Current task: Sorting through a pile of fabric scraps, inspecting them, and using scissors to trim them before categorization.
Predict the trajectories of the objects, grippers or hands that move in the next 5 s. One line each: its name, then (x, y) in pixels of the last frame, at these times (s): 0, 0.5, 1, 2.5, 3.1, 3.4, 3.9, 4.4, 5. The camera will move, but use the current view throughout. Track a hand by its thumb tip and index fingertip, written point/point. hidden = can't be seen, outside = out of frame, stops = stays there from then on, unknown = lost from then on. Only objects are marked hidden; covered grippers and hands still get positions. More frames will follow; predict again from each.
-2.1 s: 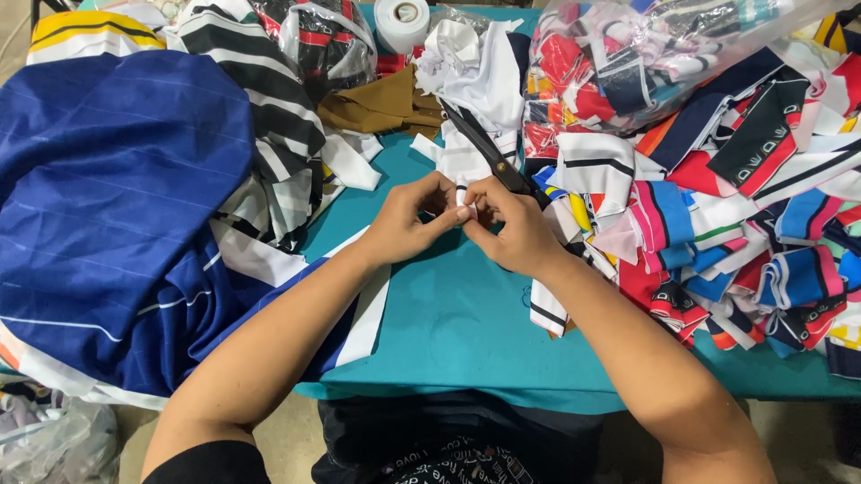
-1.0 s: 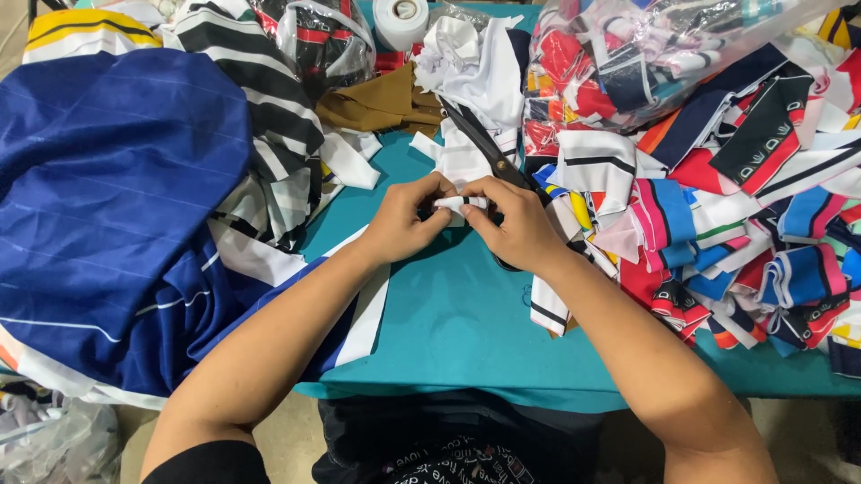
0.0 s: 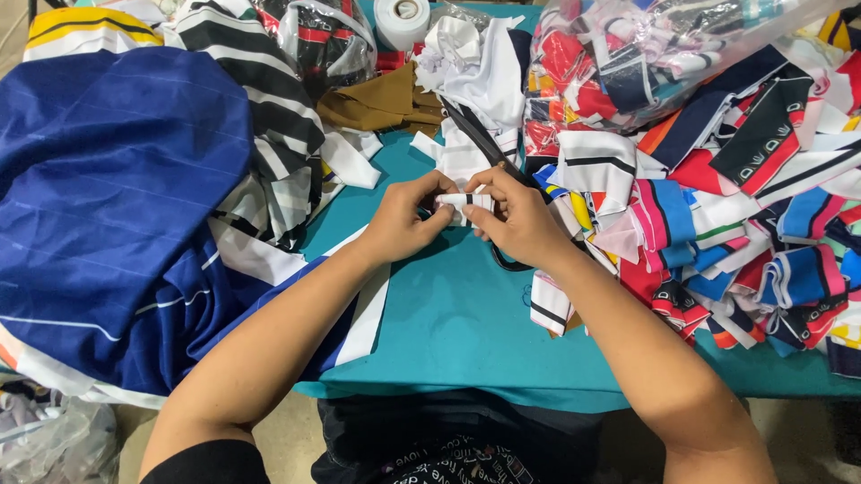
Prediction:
folded white fabric strip with black stripe: (464, 203) (463, 205) (466, 201) (465, 203) (464, 202) (462, 202) (478, 184) (452, 203) (455, 200)
left hand: (447, 206)/(456, 201) (448, 206)/(457, 200) (452, 204)/(458, 197) (454, 205)/(458, 199) (452, 205)/(457, 199) (447, 199)/(455, 196) (449, 192)/(450, 184) (468, 211)/(459, 203) (452, 201)/(458, 200)
right hand: (470, 213)/(467, 194) (469, 218)/(465, 197) (471, 205)/(469, 193) (468, 208)/(464, 197) (467, 209)/(463, 196) (470, 213)/(464, 195) (493, 183)/(494, 174) (473, 202)/(462, 202) (469, 199)/(470, 189)

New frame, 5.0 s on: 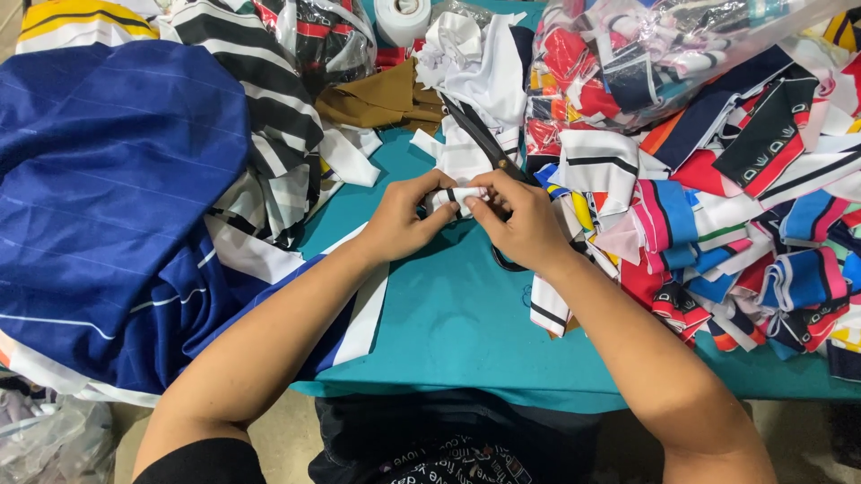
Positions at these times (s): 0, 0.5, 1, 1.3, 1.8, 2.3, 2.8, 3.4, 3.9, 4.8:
right hand: (470, 197)/(471, 187) (468, 202)/(469, 181) (470, 208)/(464, 195) (470, 209)/(464, 191) (467, 211)/(463, 190) (471, 210)/(470, 195) (474, 213)/(473, 202) (472, 214)/(469, 199) (472, 215)/(469, 200) (467, 208)/(471, 198)

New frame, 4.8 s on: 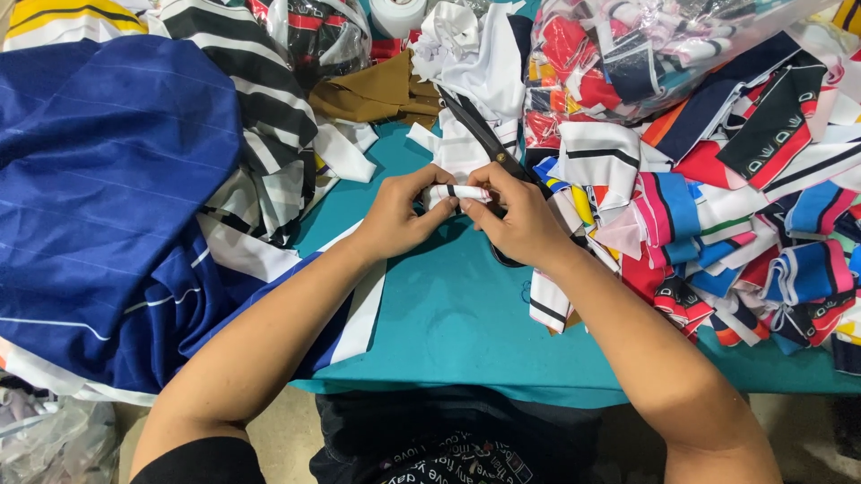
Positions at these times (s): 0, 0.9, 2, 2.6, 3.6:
folded white fabric strip with black stripe: (455, 194) (458, 191) (458, 193) (575, 146) (456, 189)
right hand: (464, 204)/(468, 193) (475, 199)/(476, 187) (468, 195)/(474, 181) (578, 143)/(587, 141) (461, 189)/(472, 188)

